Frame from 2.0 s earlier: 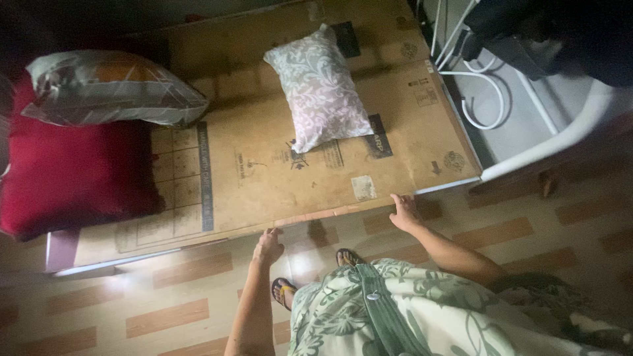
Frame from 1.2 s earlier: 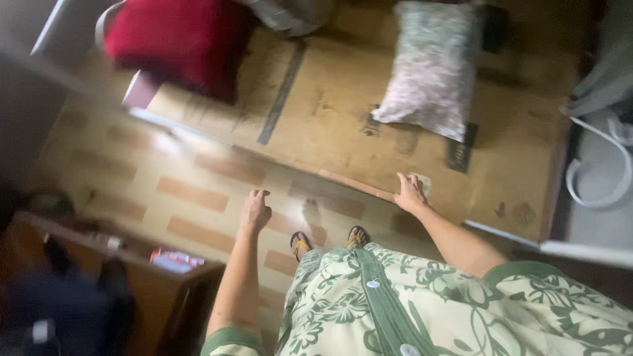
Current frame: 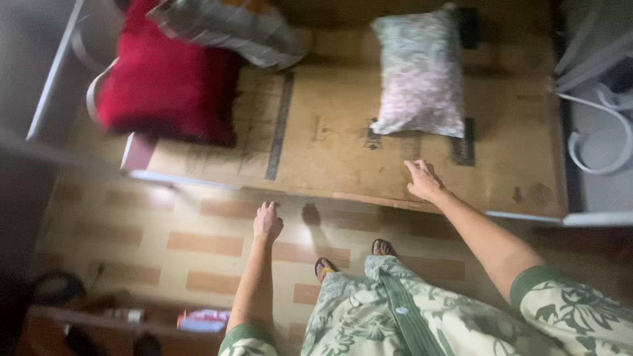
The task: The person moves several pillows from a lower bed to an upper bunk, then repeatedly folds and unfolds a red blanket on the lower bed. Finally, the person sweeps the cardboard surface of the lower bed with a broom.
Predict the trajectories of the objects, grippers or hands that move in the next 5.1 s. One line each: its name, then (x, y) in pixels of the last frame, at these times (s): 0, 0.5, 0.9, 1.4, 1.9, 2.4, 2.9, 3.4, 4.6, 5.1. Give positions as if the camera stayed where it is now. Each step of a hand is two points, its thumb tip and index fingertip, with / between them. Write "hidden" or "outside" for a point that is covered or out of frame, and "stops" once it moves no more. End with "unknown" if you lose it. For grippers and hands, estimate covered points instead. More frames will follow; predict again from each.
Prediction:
floral patterned pillow: (419, 73) (419, 73) (419, 73) (411, 69) (420, 71) (417, 69) (365, 107) (264, 83) hidden outside
left hand: (277, 219)/(278, 204) (322, 173)/(323, 159) (335, 145)/(337, 133) (330, 145)/(329, 132) (334, 143)/(333, 131) (337, 153)/(333, 139) (368, 112)/(339, 83) (294, 2)/outside unknown
right hand: (414, 189)/(408, 165) (435, 178)/(432, 153) (402, 139)/(386, 125) (384, 117)/(376, 115) (386, 114)/(383, 112) (390, 112)/(386, 114) (366, 75)/(364, 81) (367, 120)/(377, 54) outside outside

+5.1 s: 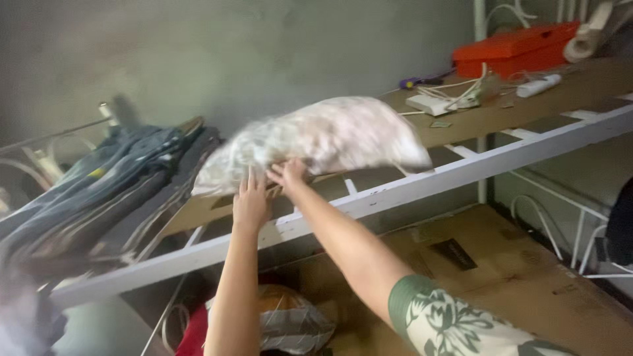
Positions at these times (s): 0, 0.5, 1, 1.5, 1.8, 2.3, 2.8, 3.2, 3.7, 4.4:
floral patterned pillow: (315, 143) (293, 145) hidden hidden hidden hidden hidden hidden hidden hidden
gray and orange geometric pillow: (282, 318) (282, 318) (282, 318) (282, 318) (282, 318) (275, 323) (261, 332) outside outside outside
left hand: (266, 199)/(264, 168) (274, 192)/(263, 172) outside/(256, 352) outside outside outside outside outside outside outside
right hand: (289, 159)/(285, 158) (281, 167)/(284, 161) (307, 355)/(299, 341) outside outside (262, 355)/(260, 354) outside outside outside outside

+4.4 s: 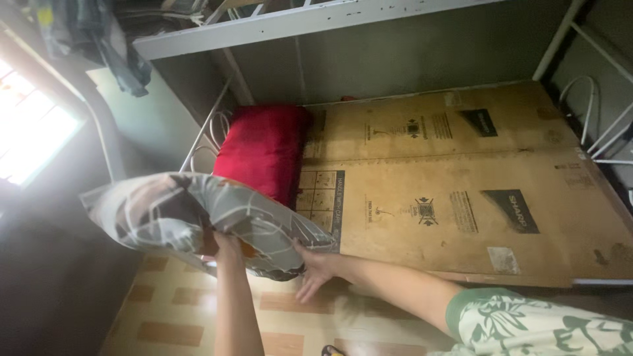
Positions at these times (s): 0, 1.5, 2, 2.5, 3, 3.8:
gray and orange geometric pillow: (210, 222) outside outside outside outside outside
left hand: (199, 222)/(204, 210) outside outside outside outside outside
right hand: (297, 238)/(303, 266) outside outside outside outside outside

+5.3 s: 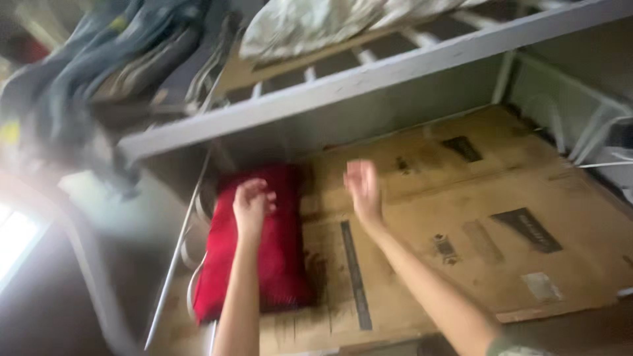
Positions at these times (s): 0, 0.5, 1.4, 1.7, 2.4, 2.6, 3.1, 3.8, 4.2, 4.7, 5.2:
large red pillow with dark fringe: (255, 245) (255, 245) (255, 245) (255, 245) (290, 234) (322, 237) (349, 246) (355, 249) (351, 238) (360, 245) (362, 246)
left hand: (261, 196)/(259, 183) (258, 319)/(255, 308) (287, 325)/(284, 319) (285, 328)/(282, 321) (315, 305)/(315, 297) (343, 284)/(343, 277) (382, 303)/(378, 299) (372, 306)/(364, 295) (373, 303)/(346, 295) (377, 325)/(360, 305) (374, 308)/(348, 302)
right hand: (349, 178)/(351, 168) (320, 285)/(311, 270) (302, 294)/(320, 281) (300, 288)/(314, 282) (344, 238)/(340, 233) (399, 239)/(391, 238) (444, 274)/(438, 274) (414, 232)/(406, 212) (370, 227)/(367, 207) (321, 317)/(317, 320) (347, 236)/(347, 226)

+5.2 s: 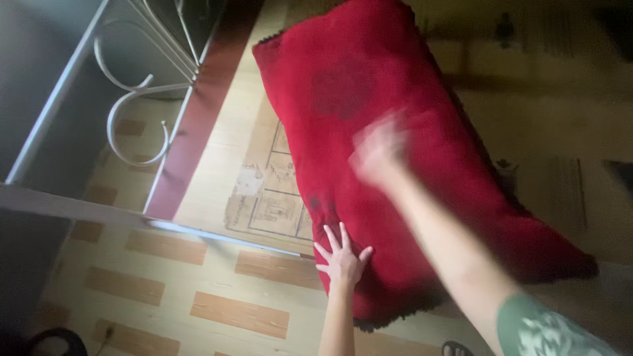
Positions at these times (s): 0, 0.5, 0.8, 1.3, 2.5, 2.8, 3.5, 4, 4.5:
large red pillow with dark fringe: (396, 163) (390, 158) (395, 150) (375, 156) (370, 156) (373, 154) (363, 178) (359, 177) (359, 176)
left hand: (372, 252)/(340, 227) (372, 262)/(328, 229) (333, 265)/(318, 238) (294, 224)/(282, 211) (378, 239)/(341, 213) (374, 239)/(341, 213) (293, 267)/(294, 257) (293, 273)/(296, 262) (291, 279)/(294, 267)
right hand: (380, 141)/(387, 122) (386, 135)/(384, 122) (326, 264)/(315, 259) (329, 275)/(327, 272) (507, 167)/(529, 156) (434, 204)/(430, 182) (327, 323)/(328, 318) (313, 307)/(310, 306) (310, 328)/(303, 319)

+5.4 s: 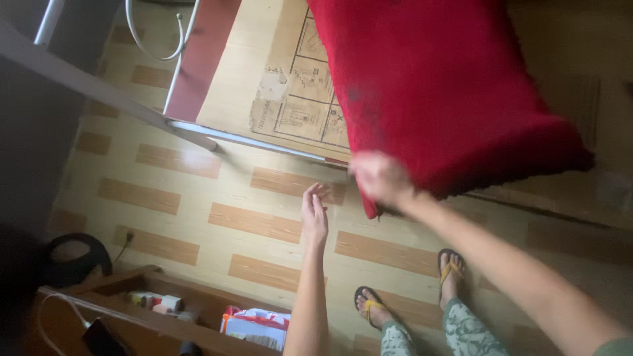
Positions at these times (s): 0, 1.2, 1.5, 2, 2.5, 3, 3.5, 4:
large red pillow with dark fringe: (440, 74) (450, 81) (510, 77) (495, 78) (485, 80) (497, 74) (486, 75) (464, 78)
left hand: (314, 197)/(316, 186) (395, 182)/(389, 183) (489, 185)/(486, 185) (418, 136)/(404, 128) (363, 114)/(354, 114) (358, 93)/(344, 102) (348, 105)/(347, 101) (340, 125)/(339, 122)
right hand: (363, 168)/(355, 169) (514, 187)/(509, 176) outside (516, 174)/(537, 129) (628, 6)/outside (399, 134)/(394, 141) (450, 107)/(474, 76) (455, 128)/(478, 106)

